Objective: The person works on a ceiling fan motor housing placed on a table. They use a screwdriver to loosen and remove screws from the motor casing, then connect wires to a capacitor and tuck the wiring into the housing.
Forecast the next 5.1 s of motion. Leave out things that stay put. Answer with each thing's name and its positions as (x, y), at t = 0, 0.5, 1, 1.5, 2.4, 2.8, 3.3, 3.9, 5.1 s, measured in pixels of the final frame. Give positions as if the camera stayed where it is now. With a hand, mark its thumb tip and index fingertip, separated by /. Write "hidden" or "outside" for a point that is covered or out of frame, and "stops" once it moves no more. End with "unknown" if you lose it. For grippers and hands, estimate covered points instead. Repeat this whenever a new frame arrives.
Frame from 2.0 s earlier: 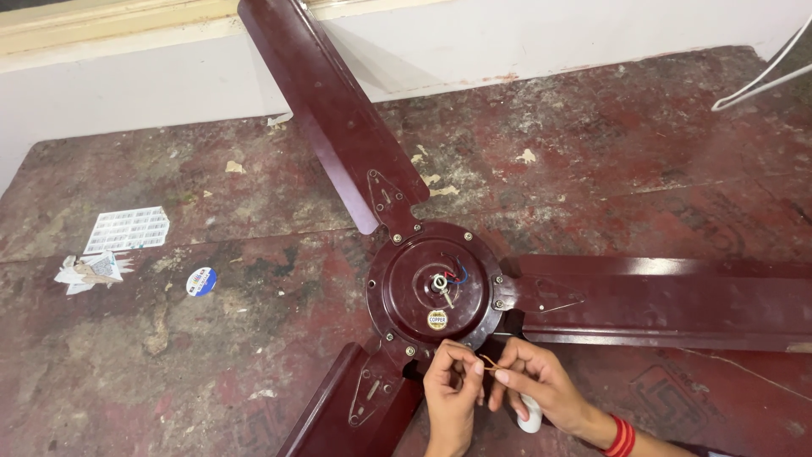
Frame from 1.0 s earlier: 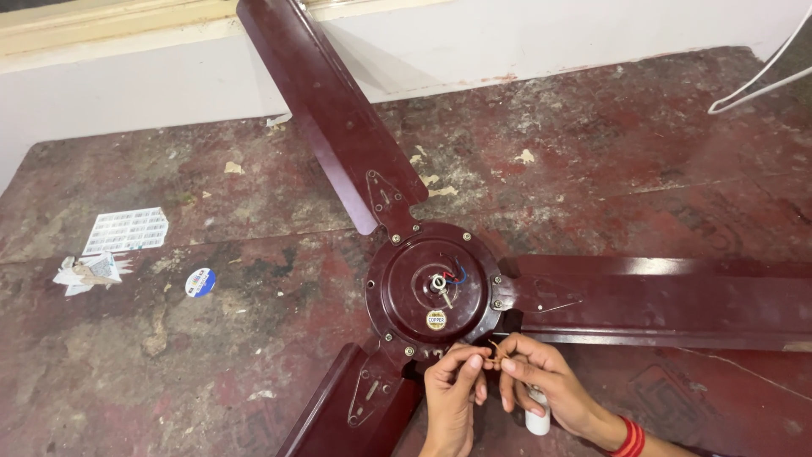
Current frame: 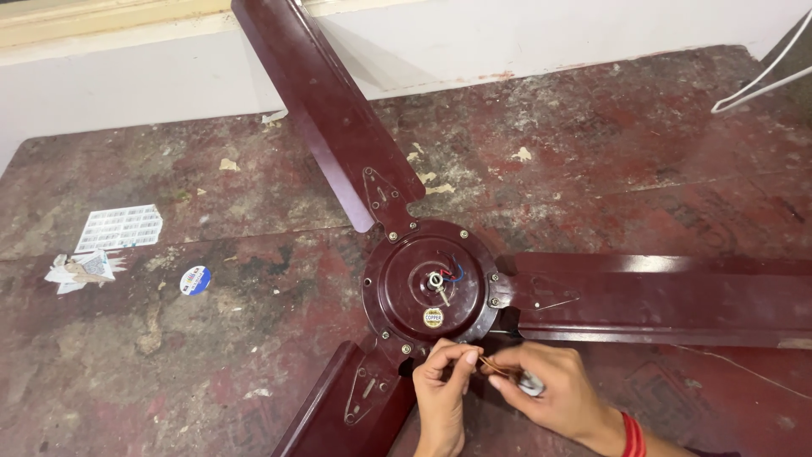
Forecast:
white cylindrical capacitor with leads: (532, 383) (525, 405) (531, 381) (539, 414) (534, 409) (548, 425) (537, 413) (520, 400) (531, 423)
left hand: (474, 355)/(480, 353) (491, 360)/(495, 357) (489, 357)/(485, 364) (471, 352)/(496, 349) (485, 363)/(488, 361) (488, 365)/(487, 369) (461, 356)/(479, 346) (485, 362)/(483, 348) (486, 360)/(485, 359)
right hand: (494, 377)/(494, 360) (503, 371)/(496, 381) (497, 374)/(503, 362) (496, 370)/(504, 364) (497, 381)/(501, 377) (494, 378)/(505, 368) (498, 366)/(502, 361) (498, 363)/(502, 351) (496, 380)/(494, 370)

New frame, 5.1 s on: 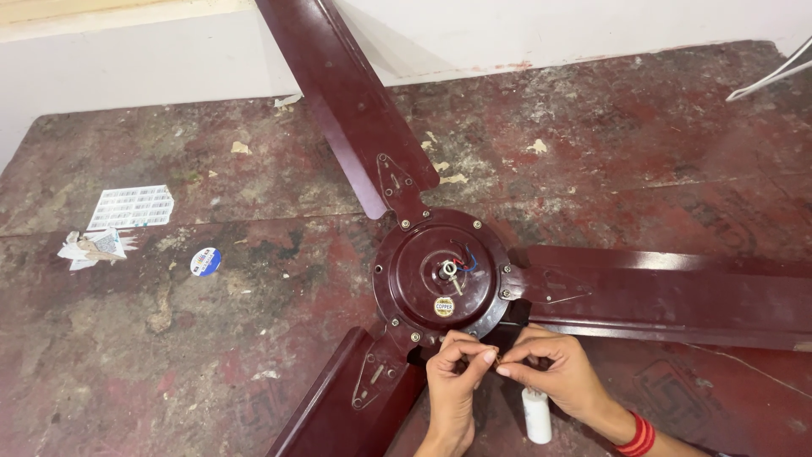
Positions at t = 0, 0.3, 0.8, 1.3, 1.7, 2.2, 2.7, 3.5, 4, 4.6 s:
left hand: (493, 353)/(493, 351) (490, 350)/(488, 355) (490, 343)/(505, 341) (493, 346)/(498, 343) (491, 344)/(493, 351) (489, 345)/(486, 352) (478, 343)/(494, 346) (497, 351)/(503, 345) stops
right hand: (503, 373)/(501, 363) (502, 367)/(510, 358) (507, 359)/(505, 358) (507, 364)/(514, 369) (503, 367)/(516, 369) (503, 359)/(517, 363) (503, 361)/(514, 358) (512, 356)/(510, 374) (505, 368)/(514, 369) (503, 363)/(515, 359)

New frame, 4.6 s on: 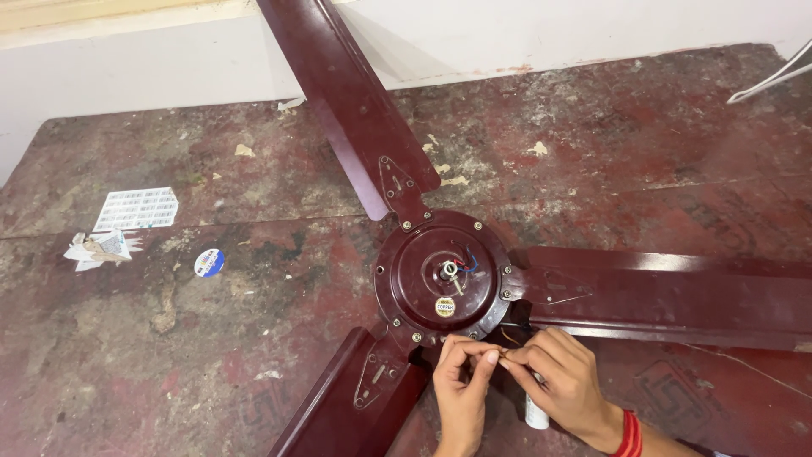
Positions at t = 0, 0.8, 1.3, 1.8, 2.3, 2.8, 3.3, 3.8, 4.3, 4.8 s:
white cylindrical capacitor with leads: (537, 411) (527, 394) stops
red, blue and black motor wires: (466, 263) (466, 270) (462, 281) (457, 285) (463, 291) (463, 291) (463, 291) (456, 281) stops
left hand: (500, 356)/(498, 353) (493, 348)/(489, 349) (470, 336)/(444, 310) (461, 270)/(442, 259) (456, 281)/(456, 257) (455, 277)/(465, 259) (434, 289)/(426, 280) (440, 292)/(440, 281) (440, 291)/(431, 273) (452, 291)/(440, 283)
right hand: (504, 362)/(516, 358) (479, 281)/(465, 258) (478, 296)/(469, 278) (474, 304)/(477, 257) (466, 309)/(483, 230) (472, 310)/(479, 239) (477, 284)/(471, 262) (496, 266)/(490, 267) (487, 272)/(478, 276) (486, 282)/(471, 275)

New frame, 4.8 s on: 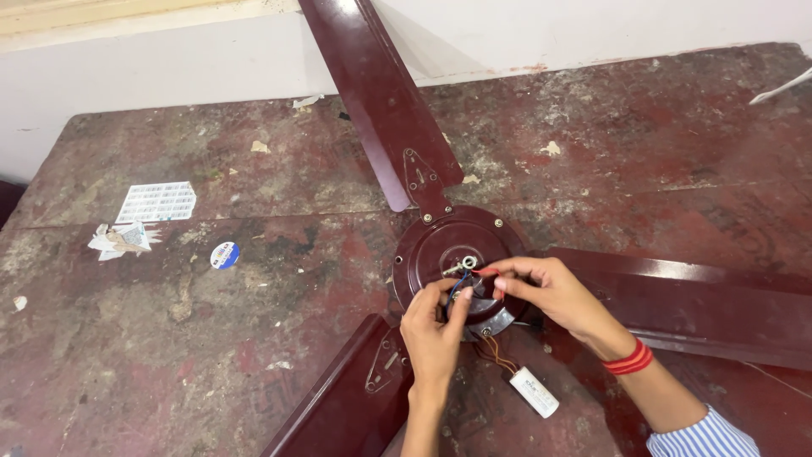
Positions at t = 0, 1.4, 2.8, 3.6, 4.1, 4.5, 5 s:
left hand: (465, 289)/(454, 281) (457, 287)/(459, 275) (451, 293)/(459, 290) (470, 317)/(473, 304) (473, 320)/(472, 302) (468, 326)/(470, 303) (466, 328)/(473, 306)
right hand: (499, 282)/(484, 275) (501, 305)/(493, 272) (510, 308)/(516, 282) (514, 306)/(506, 282) (505, 319)/(494, 294) (506, 299)/(497, 274) (508, 300)/(503, 290)

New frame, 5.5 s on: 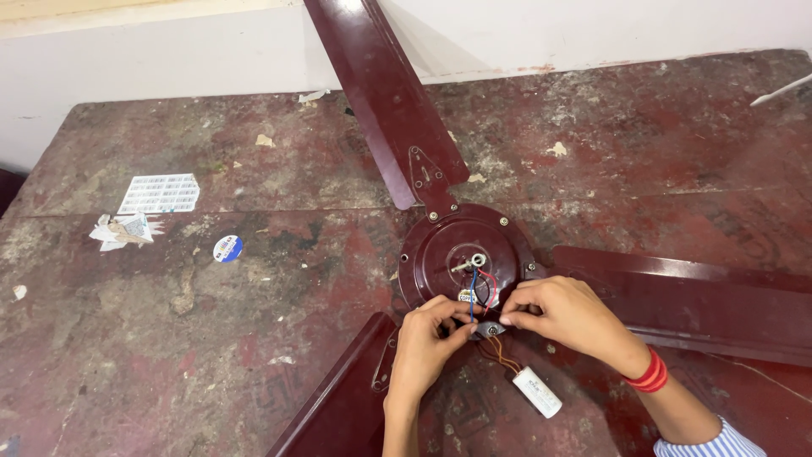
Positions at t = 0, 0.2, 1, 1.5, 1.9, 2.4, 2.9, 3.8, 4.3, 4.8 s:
left hand: (473, 330)/(477, 307) (474, 330)/(478, 308) (476, 334)/(472, 296) (476, 329)/(473, 305) (479, 325)/(476, 310) (478, 325)/(475, 305) (483, 323)/(478, 298) (481, 310)/(471, 310) stops
right hand: (504, 319)/(503, 309) (508, 308)/(513, 299) (492, 304)/(494, 299) (501, 301)/(496, 298) (496, 305)/(490, 301) (503, 310)/(495, 299) (502, 315)/(500, 306) (506, 310)/(498, 296) (509, 313)/(517, 289) (539, 344)/(539, 324)

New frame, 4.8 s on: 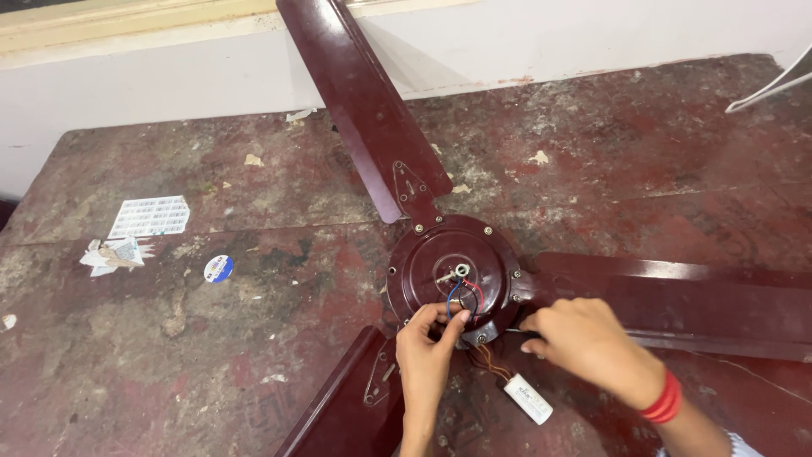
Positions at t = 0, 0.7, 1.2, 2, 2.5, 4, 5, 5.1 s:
white cylindrical capacitor with leads: (528, 399) (528, 399) (523, 398) (528, 394) (502, 365) (495, 379) stops
left hand: (464, 313)/(459, 310) (439, 304)/(452, 310) (429, 301)/(448, 309) (455, 313)/(451, 305) (452, 313)/(441, 312) (464, 308)/(458, 305) stops
right hand: (527, 348)/(527, 327) (501, 368)/(506, 350) (495, 381)/(493, 377) (493, 376)/(482, 369) (509, 315)/(491, 303) (477, 346)/(478, 325) (485, 332)/(484, 328) (487, 332)/(483, 326)

